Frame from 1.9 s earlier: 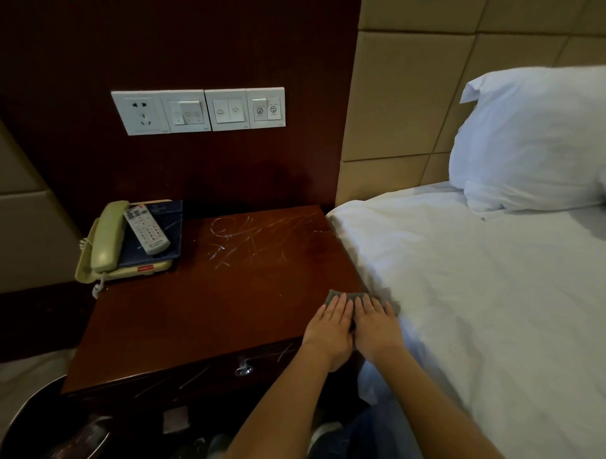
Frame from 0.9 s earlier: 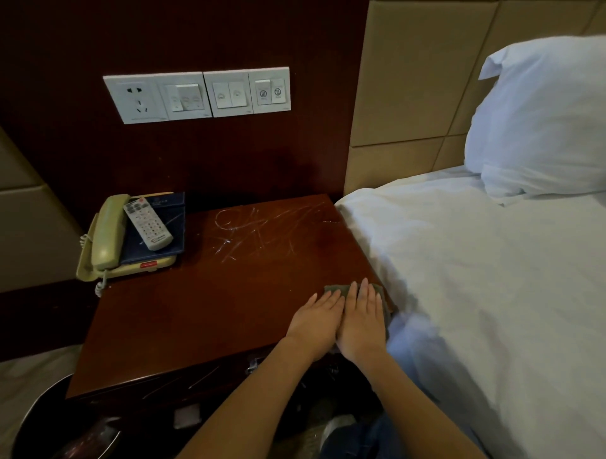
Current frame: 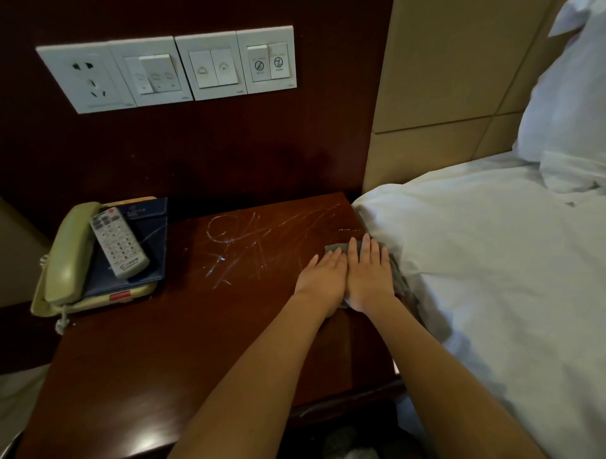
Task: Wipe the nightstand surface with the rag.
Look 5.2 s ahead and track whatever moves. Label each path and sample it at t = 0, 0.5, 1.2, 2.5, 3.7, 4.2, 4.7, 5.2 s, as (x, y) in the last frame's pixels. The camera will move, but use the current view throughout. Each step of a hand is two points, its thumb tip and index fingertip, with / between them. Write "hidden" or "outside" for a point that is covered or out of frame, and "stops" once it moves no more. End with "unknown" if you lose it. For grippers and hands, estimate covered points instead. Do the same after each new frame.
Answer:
gray folded rag: (360, 270) (364, 334) (371, 360) (353, 293) (358, 298) (341, 254) (331, 219) (331, 240)
left hand: (345, 293)/(346, 244) (333, 338)/(343, 302) (244, 350)/(241, 370) (261, 299)/(257, 312) (264, 313)/(261, 313) (260, 294)/(259, 310) (261, 297)/(258, 312) (322, 245)/(322, 222)
right hand: (332, 286)/(353, 234) (336, 324)/(345, 287) (331, 345)/(357, 305) (320, 284)/(339, 264) (324, 286)/(339, 265) (311, 249)/(325, 225) (306, 215)/(317, 196) (332, 259)/(337, 235)

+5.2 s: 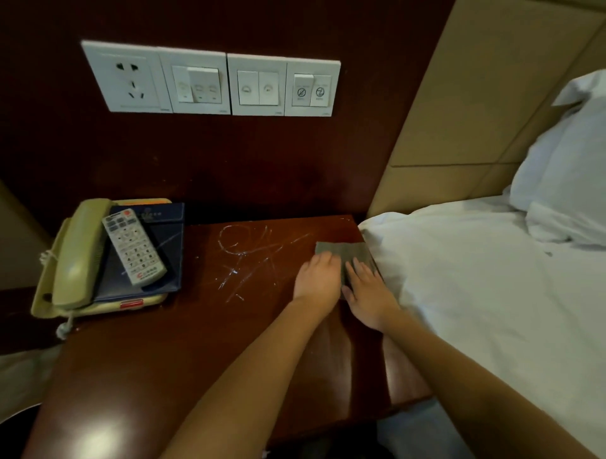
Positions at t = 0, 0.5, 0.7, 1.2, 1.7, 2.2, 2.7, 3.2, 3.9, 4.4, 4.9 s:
gray folded rag: (343, 265) (344, 238) (345, 228) (345, 266) (362, 368) (360, 333) (350, 237) (356, 251) (403, 387) (335, 380) (322, 304)
left hand: (337, 270)/(337, 247) (345, 245)/(345, 214) (343, 231)/(344, 202) (345, 279)/(344, 242) (364, 403)/(360, 338) (360, 352)/(359, 304) (352, 250)/(351, 215) (361, 263)/(358, 229) (397, 411)/(401, 359) (326, 408)/(323, 350) (313, 315)/(313, 278)
right hand: (342, 283)/(346, 259) (338, 251)/(346, 220) (340, 234)/(347, 208) (338, 282)/(345, 244) (351, 406)/(362, 340) (355, 350)/(362, 305) (348, 246)/(353, 216) (357, 259)/(361, 229) (400, 403)/(404, 360) (330, 410)/(328, 359) (317, 306)/(319, 279)

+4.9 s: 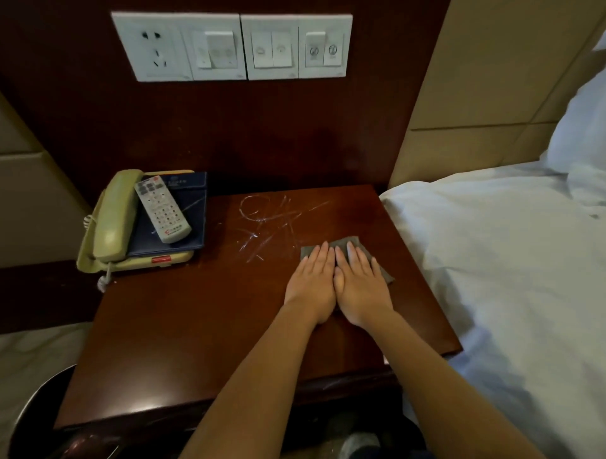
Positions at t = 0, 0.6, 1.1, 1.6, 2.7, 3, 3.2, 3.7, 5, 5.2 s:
gray folded rag: (341, 265) (329, 197) (333, 228) (349, 320) (332, 251) (327, 212) (326, 199) (323, 213) (289, 310) (288, 272)
left hand: (331, 276)/(331, 240) (323, 197)/(321, 177) (324, 235)/(321, 208) (337, 344)/(335, 294) (323, 265)/(322, 231) (319, 220)/(318, 195) (319, 204)/(318, 183) (315, 222)/(313, 196) (291, 318)/(286, 282) (289, 277)/(283, 248)
right hand: (335, 266)/(337, 241) (329, 191)/(328, 179) (329, 227)/(330, 210) (342, 328)/(344, 294) (328, 254)/(328, 231) (324, 213)/(324, 196) (324, 198)/(324, 184) (320, 214)/(321, 198) (290, 317)/(296, 280) (291, 274)/(294, 245)

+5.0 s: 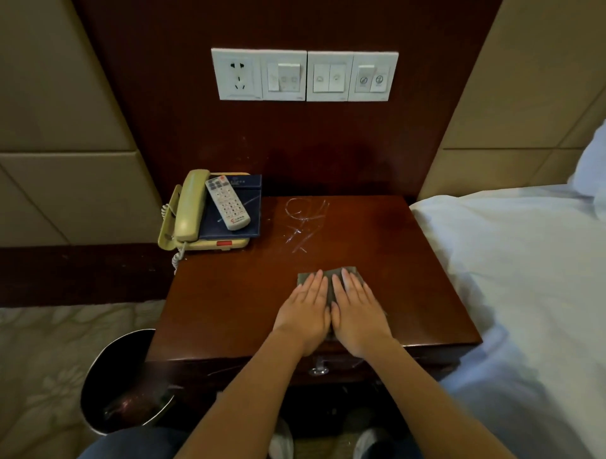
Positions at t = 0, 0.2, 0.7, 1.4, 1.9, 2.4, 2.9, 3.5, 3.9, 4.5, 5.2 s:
gray folded rag: (329, 293) (328, 264) (325, 207) (323, 234) (322, 311) (319, 322) (305, 274) (305, 208) (305, 208) (303, 280) (306, 340)
left hand: (331, 300)/(327, 270) (328, 267)/(324, 243) (323, 206)/(319, 191) (322, 236)/(317, 217) (322, 320)/(315, 288) (315, 343)/(311, 302) (306, 279)/(297, 253) (302, 207)/(294, 193) (301, 208)/(293, 194) (303, 284)/(295, 258) (307, 359)/(304, 317)
right hand: (332, 297)/(335, 270) (331, 265)/(333, 242) (327, 206)/(329, 192) (326, 235)/(328, 217) (327, 324)/(326, 286) unknown

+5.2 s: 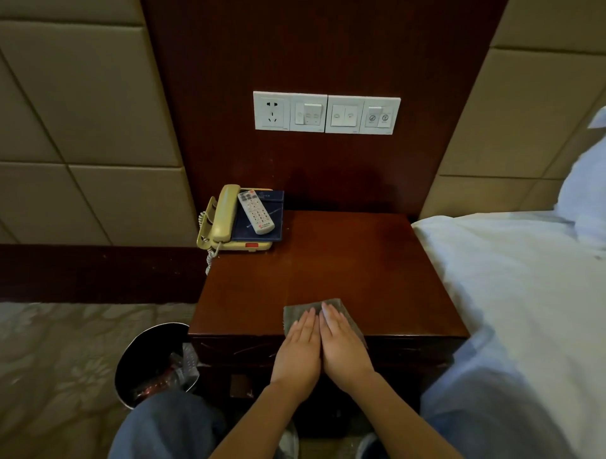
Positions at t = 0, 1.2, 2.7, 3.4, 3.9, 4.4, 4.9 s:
gray folded rag: (319, 325) (308, 220) (288, 322) (275, 271) (248, 279) (234, 309) (388, 312)
left hand: (319, 340)/(318, 306) (302, 226)/(298, 204) (285, 342)/(279, 299) (271, 280)/(268, 249) (245, 286)/(242, 259) (235, 321)/(230, 292) (392, 316)/(384, 289)
right hand: (319, 334)/(321, 302) (314, 225)/(309, 203) (293, 335)/(292, 295) (278, 275)/(276, 248) (249, 285)/(250, 257) (239, 315)/(238, 287) (389, 316)/(392, 291)

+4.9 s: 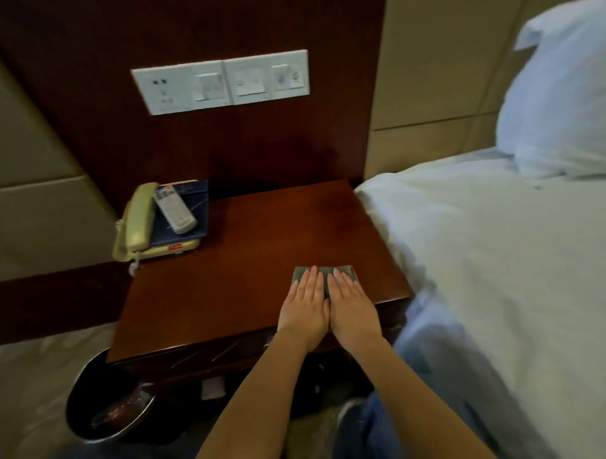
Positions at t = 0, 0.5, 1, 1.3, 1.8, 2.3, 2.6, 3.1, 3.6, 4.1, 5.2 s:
gray folded rag: (326, 289) (386, 273) (224, 276) (152, 289) (137, 323) (134, 355) (128, 352) (156, 278) (147, 292) (125, 356) (256, 321)
left hand: (330, 293)/(321, 266) (385, 289)/(382, 255) (216, 289)/(216, 257) (140, 307)/(133, 278) (130, 333)/(118, 314) (126, 366)/(109, 332) (129, 360)/(119, 324) (150, 278)/(140, 262) (132, 301)/(131, 286) (118, 369)/(93, 348) (265, 333)/(282, 297)
right hand: (326, 293)/(329, 265) (387, 284)/(389, 253) (229, 281)/(222, 255) (144, 296)/(141, 272) (133, 332)/(126, 301) (138, 364)/(119, 331) (132, 356)/(122, 320) (152, 283)/(156, 261) (133, 302)/(137, 276) (138, 368)/(120, 337) (277, 304)/(267, 286)

